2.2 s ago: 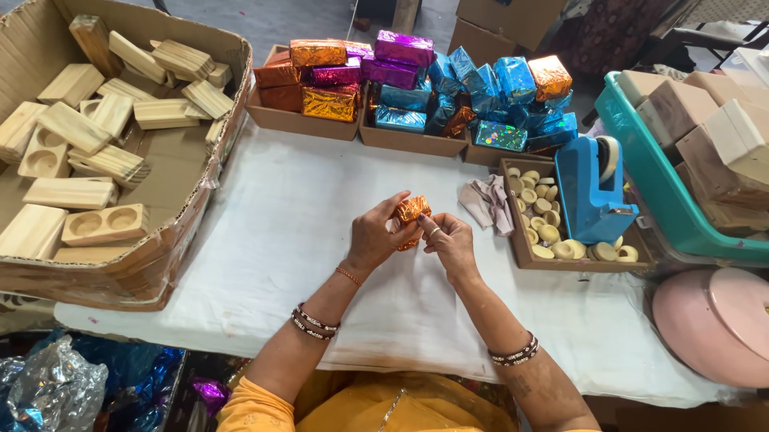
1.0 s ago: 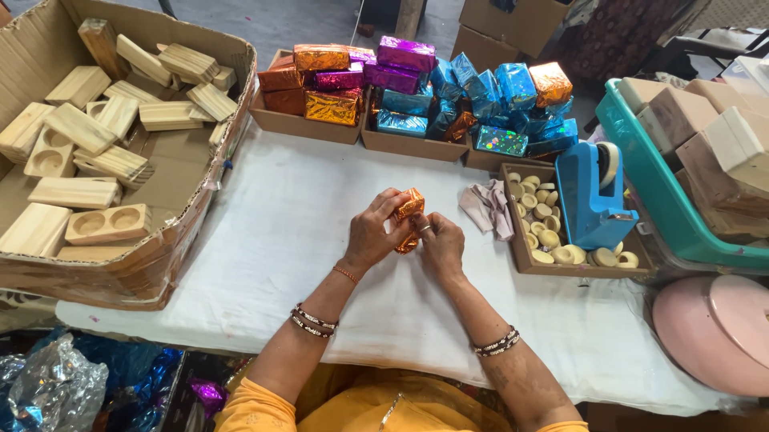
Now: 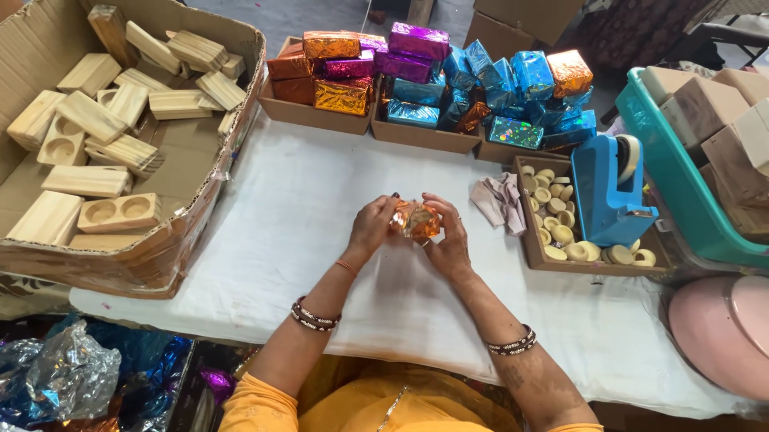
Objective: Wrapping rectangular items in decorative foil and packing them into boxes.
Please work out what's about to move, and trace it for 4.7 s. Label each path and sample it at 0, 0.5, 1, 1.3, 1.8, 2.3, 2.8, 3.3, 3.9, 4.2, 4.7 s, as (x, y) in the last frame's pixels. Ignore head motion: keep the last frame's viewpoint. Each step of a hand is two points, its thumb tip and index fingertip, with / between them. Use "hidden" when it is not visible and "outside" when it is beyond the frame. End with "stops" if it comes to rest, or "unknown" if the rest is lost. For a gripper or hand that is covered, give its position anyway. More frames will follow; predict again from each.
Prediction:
left hand: (396, 198)/(403, 203) (411, 210)/(409, 195) (421, 214)/(414, 197) (427, 217)/(420, 213) (435, 216)/(429, 211) (412, 211)/(397, 188) (415, 189)/(417, 174) (404, 212)/(403, 204) (416, 220)/(407, 186) (415, 212)/(398, 189) (417, 211)/(412, 204)
right hand: (410, 233)/(426, 200) (417, 226)/(434, 205) (414, 231)/(429, 207) (412, 234)/(426, 208) (416, 232)/(426, 208) (412, 233)/(425, 208) (414, 232)/(424, 209) (413, 232)/(423, 209) (410, 232)/(421, 204) (431, 215)/(437, 200) (431, 206)/(426, 203)

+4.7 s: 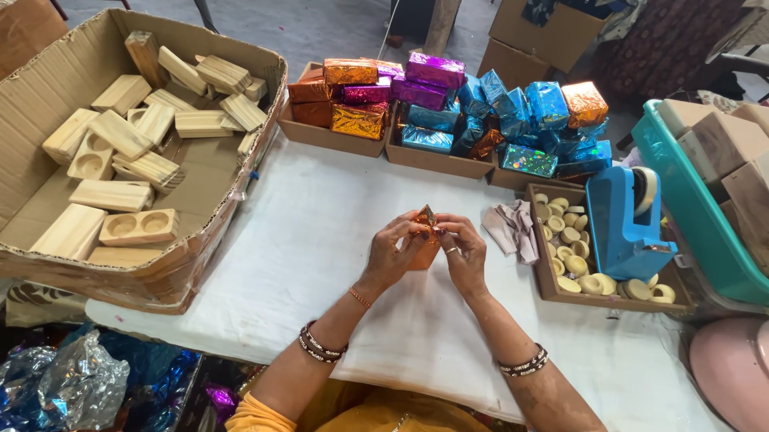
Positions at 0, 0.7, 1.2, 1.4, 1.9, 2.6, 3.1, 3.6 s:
left hand: (426, 235)/(421, 228) (419, 236)/(425, 225) (408, 225)/(396, 211) (411, 229)/(410, 222) (415, 235)/(415, 212) (413, 234)/(418, 232) (421, 238)/(420, 234) (425, 242)/(422, 238)
right hand: (441, 231)/(436, 228) (433, 242)/(430, 228) (438, 234)/(437, 224) (440, 235)/(444, 218) (433, 246)/(441, 213) (427, 244)/(427, 231) (432, 243)/(430, 233) (434, 244)/(434, 236)

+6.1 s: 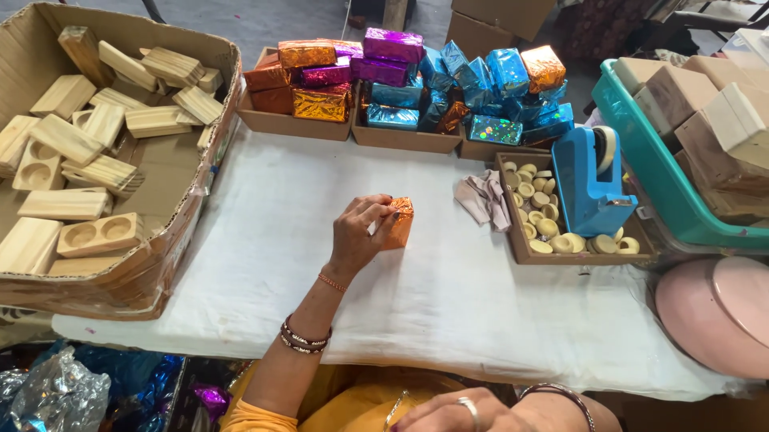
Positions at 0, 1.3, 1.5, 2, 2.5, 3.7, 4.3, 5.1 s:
piece of clear tape: hidden hidden (619, 174) (624, 210) (612, 228) (408, 219) (414, 219) hidden
left hand: (394, 211)/(390, 211) (395, 209)/(390, 210) (395, 210)/(390, 210) (396, 209)/(392, 210) (395, 210)/(391, 210) (402, 226)/(396, 223) (406, 229)/(409, 217) (395, 227)/(397, 213)
right hand: outside (621, 182)/(616, 188) (627, 179)/(625, 184) (622, 209)/(622, 217) (615, 221)/(613, 229) (413, 218)/(411, 230) (415, 220)/(424, 234) (407, 217)/(416, 240)

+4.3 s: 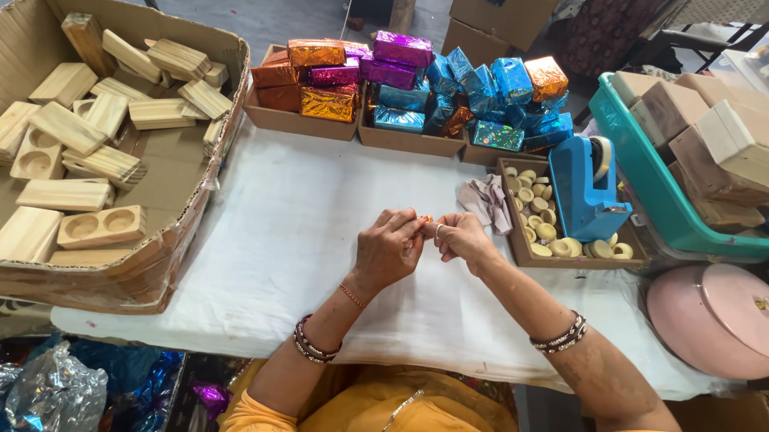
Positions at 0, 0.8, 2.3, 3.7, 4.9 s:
orange foil-wrapped block: (424, 227) (417, 224) (383, 204) (403, 205) (393, 206)
left hand: (420, 232)/(424, 220) (409, 230)/(411, 216) (359, 198)/(357, 188) (377, 207)/(367, 192) (372, 208)/(357, 183)
right hand: (425, 223)/(434, 237) (418, 220)/(426, 243) (415, 230)/(418, 200) stops

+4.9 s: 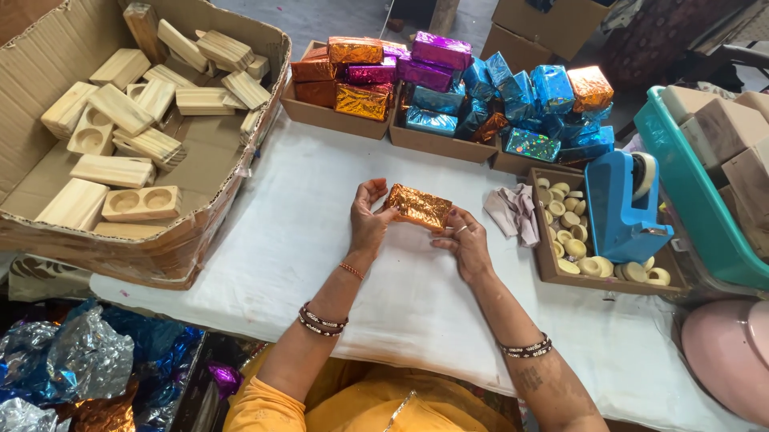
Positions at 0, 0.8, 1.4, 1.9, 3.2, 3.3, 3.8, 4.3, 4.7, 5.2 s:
orange foil-wrapped block: (418, 208) (422, 199) (400, 88) (391, 62) (358, 36) stops
pale pink cloth: (512, 212) (512, 212) (512, 212) (512, 212) (525, 209) (526, 217) (468, 211) (485, 235) (403, 263) (405, 264)
left hand: (397, 208)/(385, 182) (391, 197)/(392, 189) (357, 101)/(347, 101) (356, 88)/(349, 89) (404, 215)/(398, 196) (404, 216)/(398, 196) (399, 219)/(396, 200) (394, 219)/(393, 201) (283, 237)/(283, 221) (279, 229)/(276, 211)
right hand: (453, 214)/(445, 207) (453, 211)/(445, 205) (442, 219)/(435, 220) (437, 226)/(434, 227) (481, 205)/(499, 179) (489, 203)/(506, 178) (481, 196)/(480, 190) (430, 231)/(427, 207) (339, 268)/(338, 239) (340, 271)/(340, 244)

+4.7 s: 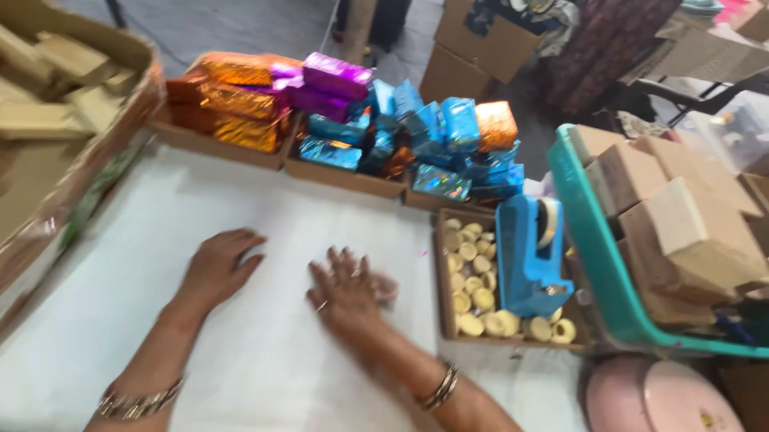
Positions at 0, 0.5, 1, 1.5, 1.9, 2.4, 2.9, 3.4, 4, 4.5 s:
pale pink cloth: (380, 289) (381, 289) (428, 235) (445, 240) (447, 241) (446, 239) (442, 236) (436, 241) (434, 254) (437, 259)
wooden block with two round holes: (75, 58) (75, 58) (75, 58) (75, 58) (75, 58) (75, 58) (75, 58) (75, 58) (229, 58) (229, 59)
left hand: (259, 257)/(261, 241) (258, 248)/(257, 231) (352, 231)/(349, 211) (378, 236)/(377, 215) (379, 234)/(379, 215) (382, 235)/(381, 215) (375, 231)/(375, 212) (343, 104)/(342, 97) (273, 86)/(265, 71) (265, 90)/(255, 71)
right hand: (311, 290)/(314, 262) (311, 294)/(314, 267) (408, 237)/(421, 218) (432, 238)/(446, 224) (433, 239)/(445, 225) (433, 238)/(445, 223) (429, 238)/(441, 221) (425, 240)/(437, 223) (424, 248)/(432, 229) (425, 251)/(433, 228)

